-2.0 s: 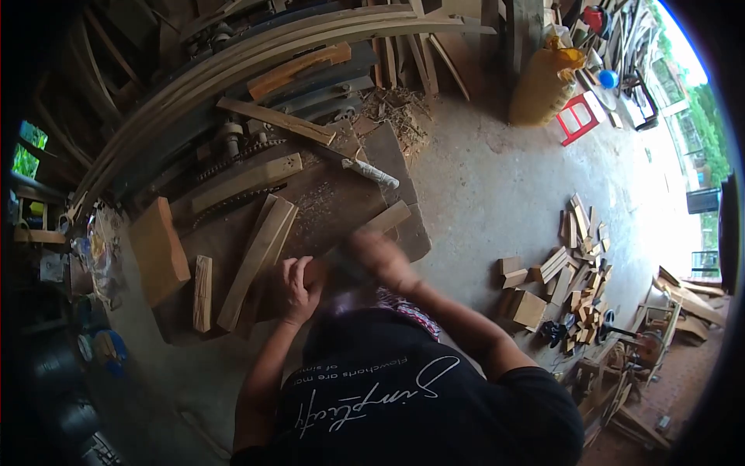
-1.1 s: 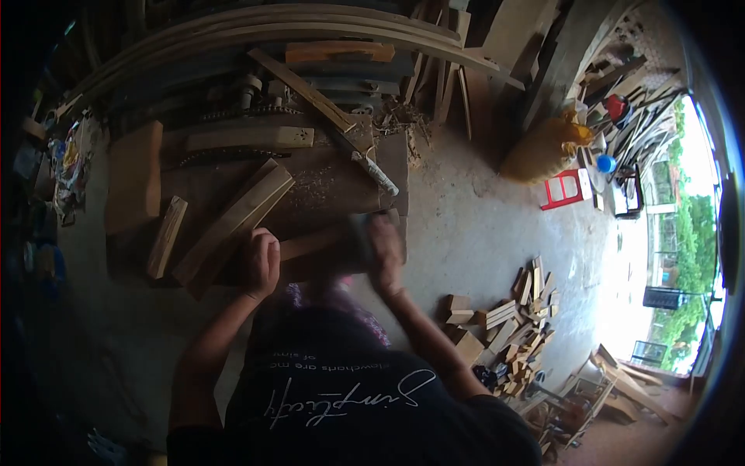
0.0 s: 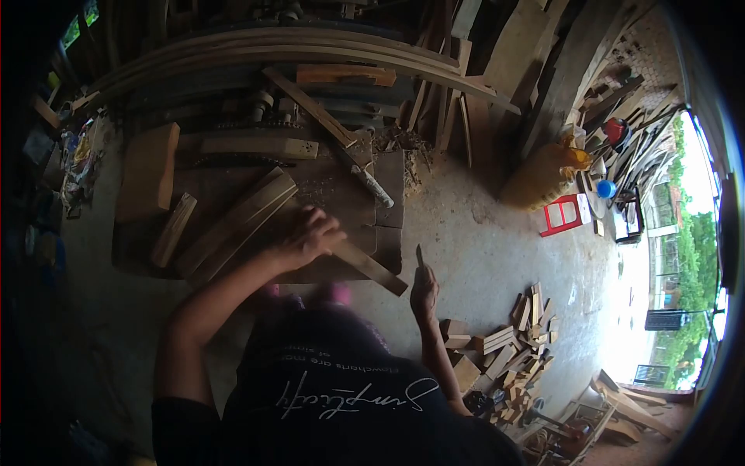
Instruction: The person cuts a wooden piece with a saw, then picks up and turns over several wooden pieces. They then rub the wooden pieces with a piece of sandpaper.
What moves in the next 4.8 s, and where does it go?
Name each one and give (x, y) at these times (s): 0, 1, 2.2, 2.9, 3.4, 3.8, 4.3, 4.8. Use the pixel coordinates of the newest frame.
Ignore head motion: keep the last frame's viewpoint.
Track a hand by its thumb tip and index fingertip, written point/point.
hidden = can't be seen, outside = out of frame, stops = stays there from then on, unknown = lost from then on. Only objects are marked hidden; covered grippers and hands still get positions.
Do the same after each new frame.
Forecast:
long flat wooden slat: (353, 255) (340, 234) (341, 227) (338, 237) (331, 230) (332, 232) (329, 245) (333, 243)
dark piece of sandpaper: (420, 261) (334, 191) (355, 269) (409, 294) (359, 275) (316, 264) (313, 265) (337, 204)
left hand: (328, 251)/(344, 236) (355, 274)/(329, 223) (351, 273)/(330, 228) (337, 296)/(329, 288) (301, 282)/(299, 279) (305, 289)/(302, 281) (307, 299)/(304, 293) (314, 299)/(303, 294)
right hand: (418, 272)/(420, 264) (339, 203)/(338, 182) (366, 279)/(357, 261) (415, 303)/(410, 292) (366, 291)/(358, 271) (325, 290)/(305, 271) (336, 279)/(315, 262) (352, 223)/(338, 204)

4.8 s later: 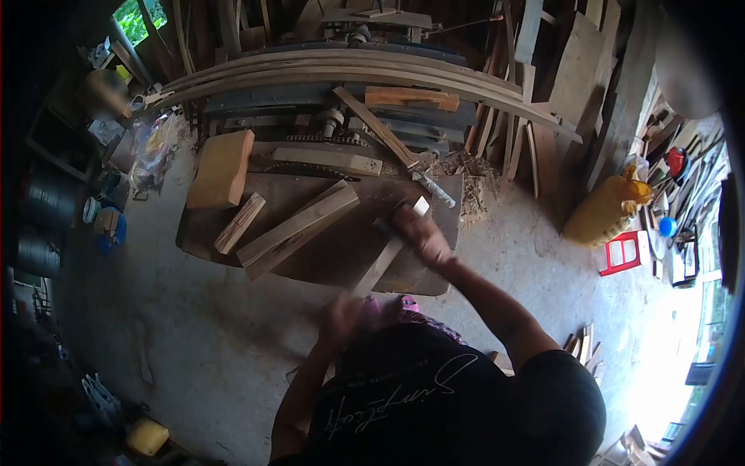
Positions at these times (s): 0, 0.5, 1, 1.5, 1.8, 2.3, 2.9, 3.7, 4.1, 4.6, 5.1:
dark piece of sandpaper: (393, 219) (398, 223) (373, 269) (421, 223) (478, 265) (481, 295) (472, 293) (502, 307) (509, 301) (503, 305) (494, 299)
left hand: (360, 304)/(350, 298) (359, 300)/(350, 293) (354, 304)/(347, 297) (345, 310)/(338, 298) (354, 297)/(350, 293) (351, 292)/(336, 274) (439, 356)/(435, 352) outside outside (489, 394)/(494, 396) (394, 258)/(389, 235)
right hand: (406, 238)/(394, 219) (398, 246)/(388, 226) (376, 284)/(362, 265) (428, 237)/(421, 222) (475, 279)/(477, 263) (481, 307)/(483, 296) (474, 306)/(475, 295) (499, 318)/(502, 307) (509, 312)/(510, 303) (497, 309)/(499, 297) (488, 305)/(492, 293)

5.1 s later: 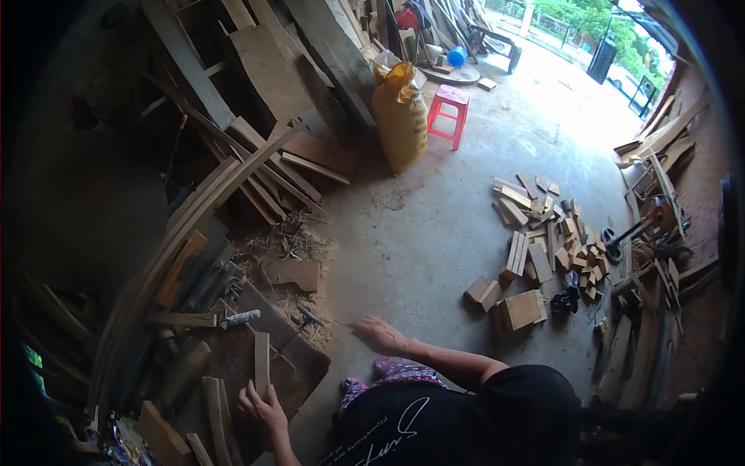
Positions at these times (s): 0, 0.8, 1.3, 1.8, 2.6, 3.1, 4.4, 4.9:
long flat wooden slat: (263, 384) (261, 385) (266, 391) (273, 398) (270, 396) (269, 398) (273, 409) (271, 407)
dark piece of sandpaper: (355, 326) (304, 335) (256, 408) (240, 359) (245, 383) (256, 410) (240, 369) (241, 382)
left hand: (268, 390)/(248, 383) (266, 432)/(248, 427) (281, 431)/(279, 434) (288, 433)/(290, 441) (287, 437)/(288, 438) (291, 438)/(288, 436) (287, 443)/(289, 446) (286, 442)/(292, 445)
right hand: (356, 336)/(349, 324) (311, 343)/(304, 333) (282, 409)/(260, 414) (254, 372)/(243, 364) (257, 385)/(246, 383) (273, 414)/(261, 409) (259, 374)/(241, 372) (262, 396)/(244, 390)

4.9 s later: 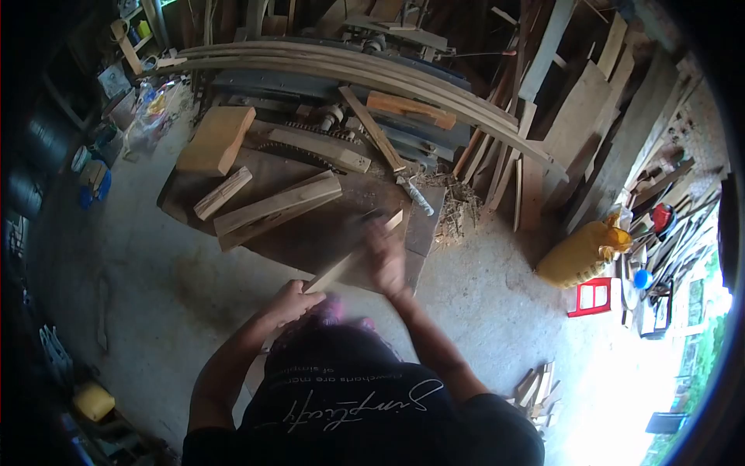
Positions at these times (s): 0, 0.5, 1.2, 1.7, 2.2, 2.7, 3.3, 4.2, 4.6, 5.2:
long flat wooden slat: (347, 261) (344, 262) (349, 258) (349, 256) (350, 252) (353, 250) (343, 252) (387, 255) (381, 250) (381, 250)
dark piece of sandpaper: (371, 225) (307, 273) (315, 272) (380, 226) (381, 223) (329, 255) (459, 273) (445, 284) (440, 275) (445, 270)
left hand: (325, 294)/(317, 298) (317, 294)/(314, 291) (317, 294)/(312, 293) (315, 293)/(308, 295) (316, 287)/(301, 287) (317, 289)/(309, 286) (300, 281)/(291, 256) (406, 274)/(419, 257) (399, 270)/(420, 254) (399, 264)/(416, 249)
right hand: (364, 251)/(363, 230) (323, 299)/(307, 277) (332, 293)/(321, 267) (375, 252)/(374, 229) (368, 246)/(373, 223) (336, 284)/(327, 262) (460, 279)/(455, 282) (445, 292)/(446, 281) (439, 275)/(445, 264) (443, 271)/(444, 263)

